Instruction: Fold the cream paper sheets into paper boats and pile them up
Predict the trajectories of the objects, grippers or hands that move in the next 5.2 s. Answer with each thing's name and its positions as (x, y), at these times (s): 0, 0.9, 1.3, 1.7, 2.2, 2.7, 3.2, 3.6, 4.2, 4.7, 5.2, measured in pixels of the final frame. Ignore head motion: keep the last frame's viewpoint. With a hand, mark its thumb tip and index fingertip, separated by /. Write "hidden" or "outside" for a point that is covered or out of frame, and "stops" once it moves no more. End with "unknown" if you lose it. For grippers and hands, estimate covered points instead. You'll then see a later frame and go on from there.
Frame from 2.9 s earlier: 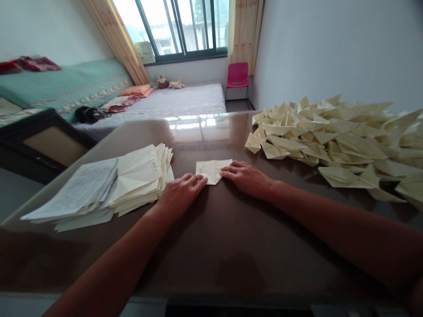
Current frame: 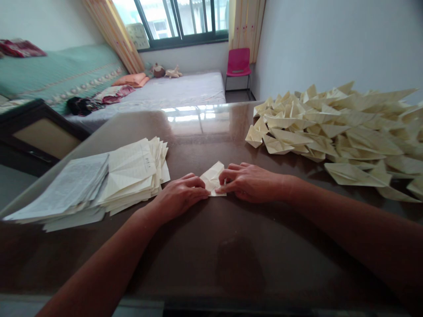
cream folded paper sheet: (214, 179) (211, 196) (223, 189) (222, 187) (217, 188) (216, 187) (217, 187) (216, 186) (221, 182) stops
left hand: (206, 196)/(210, 198) (203, 186)/(210, 180) (210, 202)/(217, 186) (214, 202)/(215, 189) (211, 204)/(213, 192) (210, 199)/(213, 193) (204, 183)/(205, 186) (204, 182)/(206, 178) (215, 198)/(222, 191) (213, 198)/(219, 191) (203, 190)/(203, 188)
right hand: (232, 192)/(218, 197) (224, 194)/(223, 193) (225, 181)/(217, 181) (231, 183)/(231, 187) (226, 203)/(229, 189) (227, 196)/(226, 192) (229, 181)/(230, 184) (230, 181)/(231, 181) (231, 180)/(232, 181) (227, 196)/(218, 186) (250, 201)/(239, 190)

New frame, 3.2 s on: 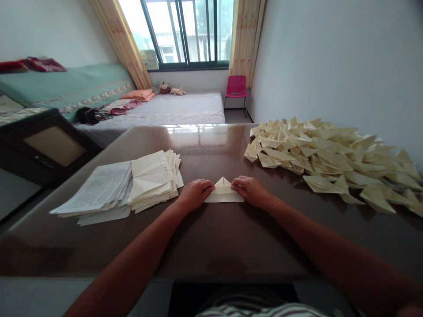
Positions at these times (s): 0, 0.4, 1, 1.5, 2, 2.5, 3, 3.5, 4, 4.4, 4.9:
cream folded paper sheet: (223, 191) (223, 191) (226, 187) (224, 186) (225, 189) (224, 190) (222, 189) (220, 187) (220, 182) (218, 189) (217, 175)
left hand: (213, 188)/(213, 190) (213, 187)/(214, 184) (223, 199)/(228, 194) (221, 199)/(225, 194) (213, 193)/(212, 192) (213, 189)/(209, 191) (215, 185)/(213, 188) (212, 184)/(212, 180) (215, 185)/(218, 184) (215, 182)/(217, 181) (206, 178)/(209, 175)
right hand: (233, 186)/(233, 189) (233, 187)/(234, 187) (234, 186)/(235, 187) (231, 198)/(224, 190) (249, 202)/(241, 194) (224, 190)/(224, 177) (223, 183)/(220, 182) (229, 180)/(228, 181) (227, 178)/(226, 171) (221, 183)/(222, 175) (226, 176)/(223, 174)

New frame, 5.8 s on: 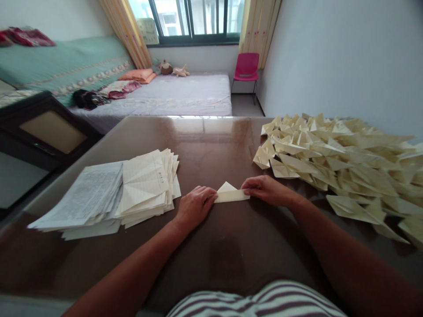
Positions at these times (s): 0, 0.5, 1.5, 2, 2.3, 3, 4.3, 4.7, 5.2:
cream folded paper sheet: (229, 193) (228, 193) (228, 193) (230, 193) (231, 192) (233, 186) stops
left hand: (216, 196)/(215, 198) (216, 196)/(218, 189) (220, 212)/(227, 201) (215, 214)/(223, 203) (222, 207)/(222, 207) (231, 190)/(234, 186) (230, 190)/(235, 183) (230, 191)/(237, 182) (232, 187)/(234, 183)
right hand: (245, 193)/(242, 194) (243, 191)/(245, 193) (252, 207)/(242, 195) (259, 207)/(248, 197) (250, 195)/(252, 194) (243, 189)/(244, 184) (243, 184)/(241, 188) (241, 183)/(241, 185) (239, 188)/(240, 185)

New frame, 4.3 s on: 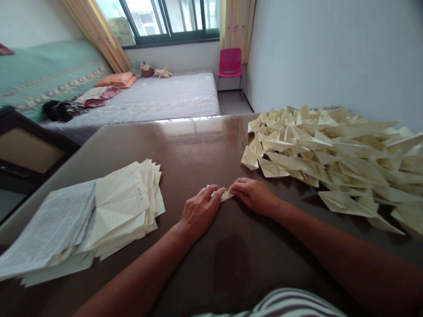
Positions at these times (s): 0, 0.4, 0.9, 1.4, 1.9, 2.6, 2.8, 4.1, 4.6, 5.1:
cream folded paper sheet: (225, 195) (225, 194) (223, 194) (222, 196) (223, 198) (223, 186) (219, 185) (216, 192) (217, 191) (222, 190)
left hand: (219, 200)/(223, 190) (219, 200)/(226, 188) (221, 195)/(223, 190) (222, 195)/(217, 192) (224, 197)/(220, 193) (217, 204)/(221, 196) (213, 199)/(217, 196) (204, 198)/(209, 192) (211, 196)/(210, 188) (211, 194)/(212, 185)
right hand: (232, 191)/(230, 194) (230, 190)/(231, 191) (228, 196)/(229, 192) (227, 197)/(229, 193) (228, 195)/(231, 197) (237, 187)/(238, 186) (229, 195)/(219, 191) (224, 192)/(224, 192) (224, 191)/(226, 193) (226, 191)/(225, 172)

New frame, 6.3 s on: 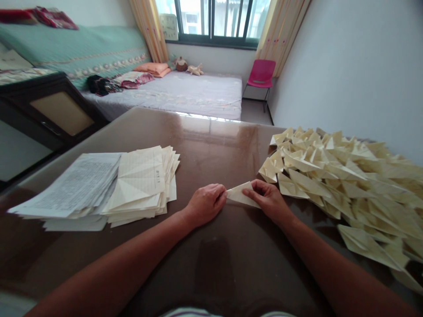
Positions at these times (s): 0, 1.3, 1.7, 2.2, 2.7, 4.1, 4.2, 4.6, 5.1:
cream folded paper sheet: (242, 195) (236, 183) (231, 194) (236, 204) (233, 196) (232, 200) stops
left hand: (228, 193)/(224, 202) (226, 186)/(225, 188) (230, 196)/(232, 181) (233, 200)/(242, 189) (221, 196)/(227, 193) (227, 205)/(228, 203) (227, 205)/(228, 204) (225, 205)/(225, 203) (232, 220)/(236, 191)
right hand: (244, 191)/(245, 194) (246, 189)/(248, 202) (237, 201)/(242, 216) (241, 203)/(239, 187) (245, 196)/(239, 192) (234, 220)/(229, 190) (233, 221)/(229, 191) (237, 224)/(236, 193) (235, 217)/(238, 194)

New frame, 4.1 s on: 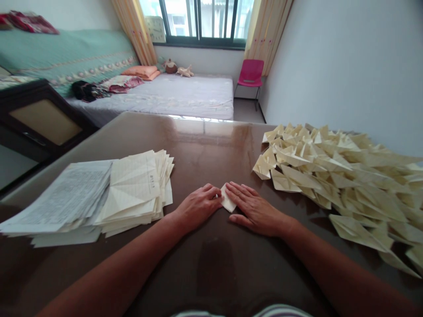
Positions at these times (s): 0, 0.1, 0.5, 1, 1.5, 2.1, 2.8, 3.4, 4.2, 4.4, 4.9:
left hand: (223, 204)/(224, 202) (224, 205)/(224, 203) (222, 205)/(222, 202) (229, 219)/(232, 190) (222, 208)/(227, 194) (219, 204)/(222, 200) (218, 193)/(216, 195) (220, 197)/(215, 196) (219, 190)/(214, 194) (220, 190)/(214, 194) (224, 202)/(228, 195)
right hand: (231, 219)/(224, 189) (230, 220)/(224, 190) (234, 222)/(231, 192) (232, 215)/(234, 193) (233, 216)/(227, 210) (236, 213)/(232, 196) (234, 191)/(236, 194) (233, 193)/(236, 194) (232, 188)/(239, 192) stops

